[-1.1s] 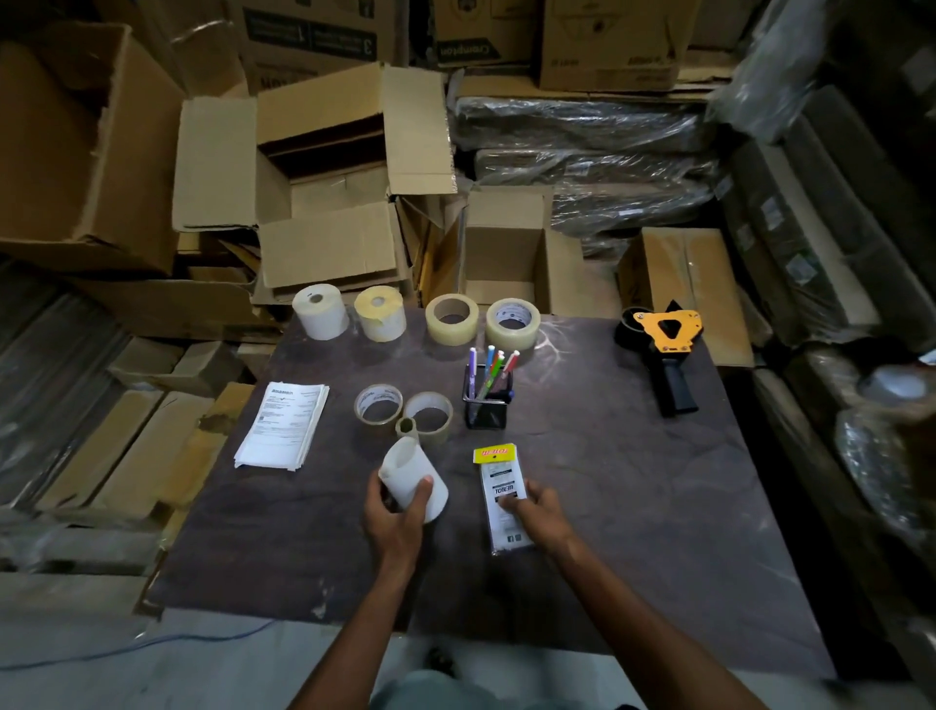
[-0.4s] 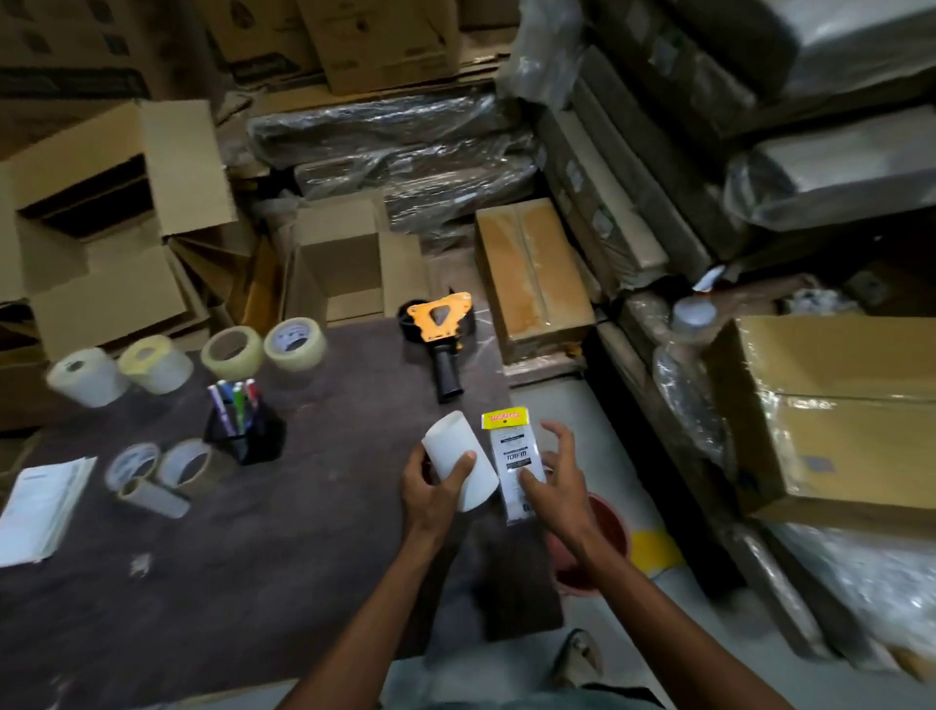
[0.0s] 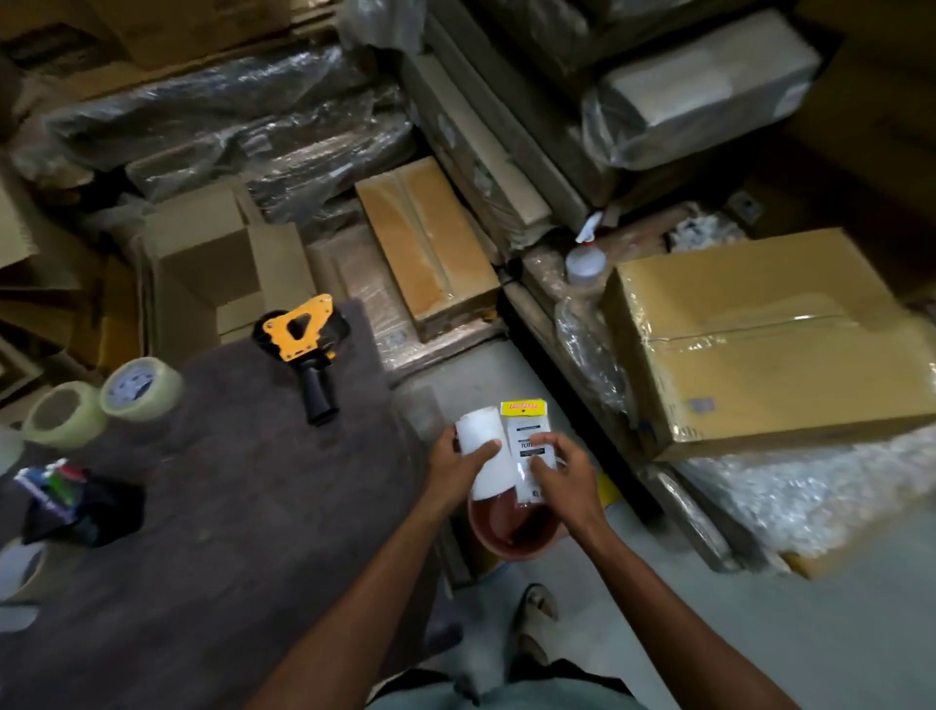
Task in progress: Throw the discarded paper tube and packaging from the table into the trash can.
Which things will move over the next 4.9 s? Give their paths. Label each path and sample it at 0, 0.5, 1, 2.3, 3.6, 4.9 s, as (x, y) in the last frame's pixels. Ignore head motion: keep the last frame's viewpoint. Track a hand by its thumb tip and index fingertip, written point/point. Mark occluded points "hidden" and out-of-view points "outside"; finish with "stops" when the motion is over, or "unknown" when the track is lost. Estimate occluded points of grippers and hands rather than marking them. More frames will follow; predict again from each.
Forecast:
wide white paper roll: (486, 452) (513, 492) (513, 517) (501, 518) stops
plastic blade packet with yellow header: (529, 451) (541, 487) (532, 518) (509, 525) stops
narrow white paper tube: (12, 618) (12, 618) (12, 618) (12, 618) outside (431, 452)
empty cardboard tape core: (26, 568) (26, 568) (26, 568) (26, 568) (43, 558) (504, 449)
left hand: (500, 448)/(480, 434) (529, 483)/(505, 482) (522, 516)/(510, 510) (448, 434)/(453, 415) (18, 617)/outside (441, 463)/(433, 452)
right hand: (539, 468)/(533, 448) (544, 503)/(541, 486) (536, 519)/(532, 511) (477, 413)/(466, 405) (8, 618)/(18, 590) (508, 473)/(507, 478)

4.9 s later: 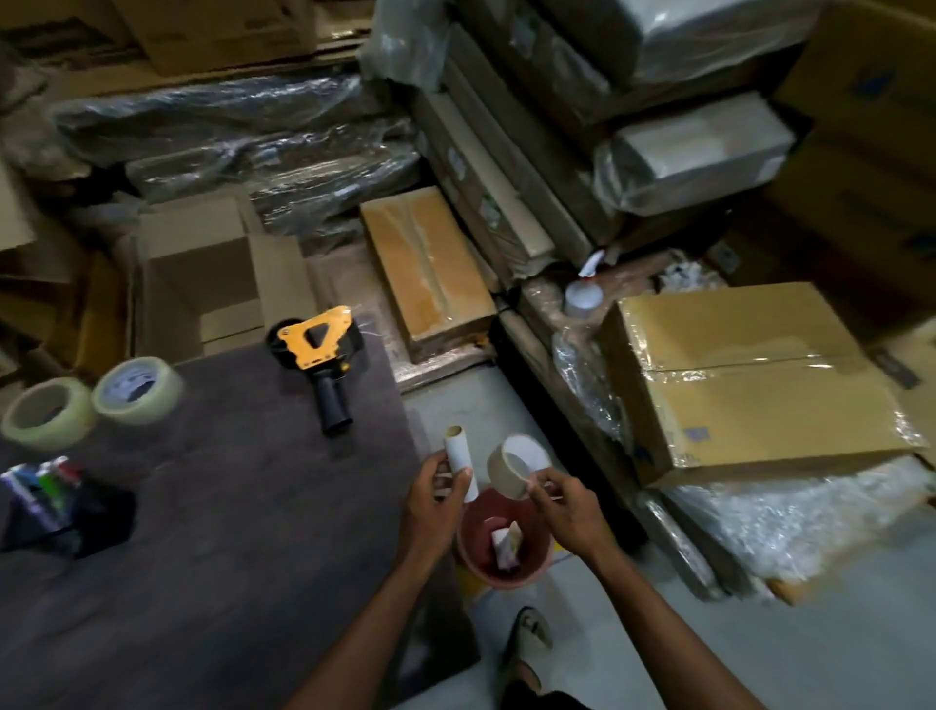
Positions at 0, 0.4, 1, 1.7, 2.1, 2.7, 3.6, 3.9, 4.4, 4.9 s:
narrow white paper tube: (461, 463) (522, 488) (495, 526) (491, 536) stops
empty cardboard tape core: (518, 466) (556, 506) (529, 531) (511, 519) stops
empty tape core with printed lining: outside outside outside outside outside outside outside (25, 634) (248, 559) (464, 475)
left hand: (468, 474)/(459, 463) (535, 489)/(531, 486) (514, 514)/(504, 513) (512, 493)/(515, 489) (477, 447)/(486, 438) (156, 539)/(163, 527) outside (50, 656)/outside (269, 593)/(231, 549) (435, 493)/(429, 463)
right hand: (530, 487)/(529, 492) (572, 516)/(570, 521) (544, 525)/(540, 529) (547, 494)/(539, 494) (505, 436)/(498, 434) (219, 510)/(213, 514) (67, 609)/(61, 608) (64, 656)/(81, 570) (244, 601)/(253, 526) (465, 503)/(475, 453)

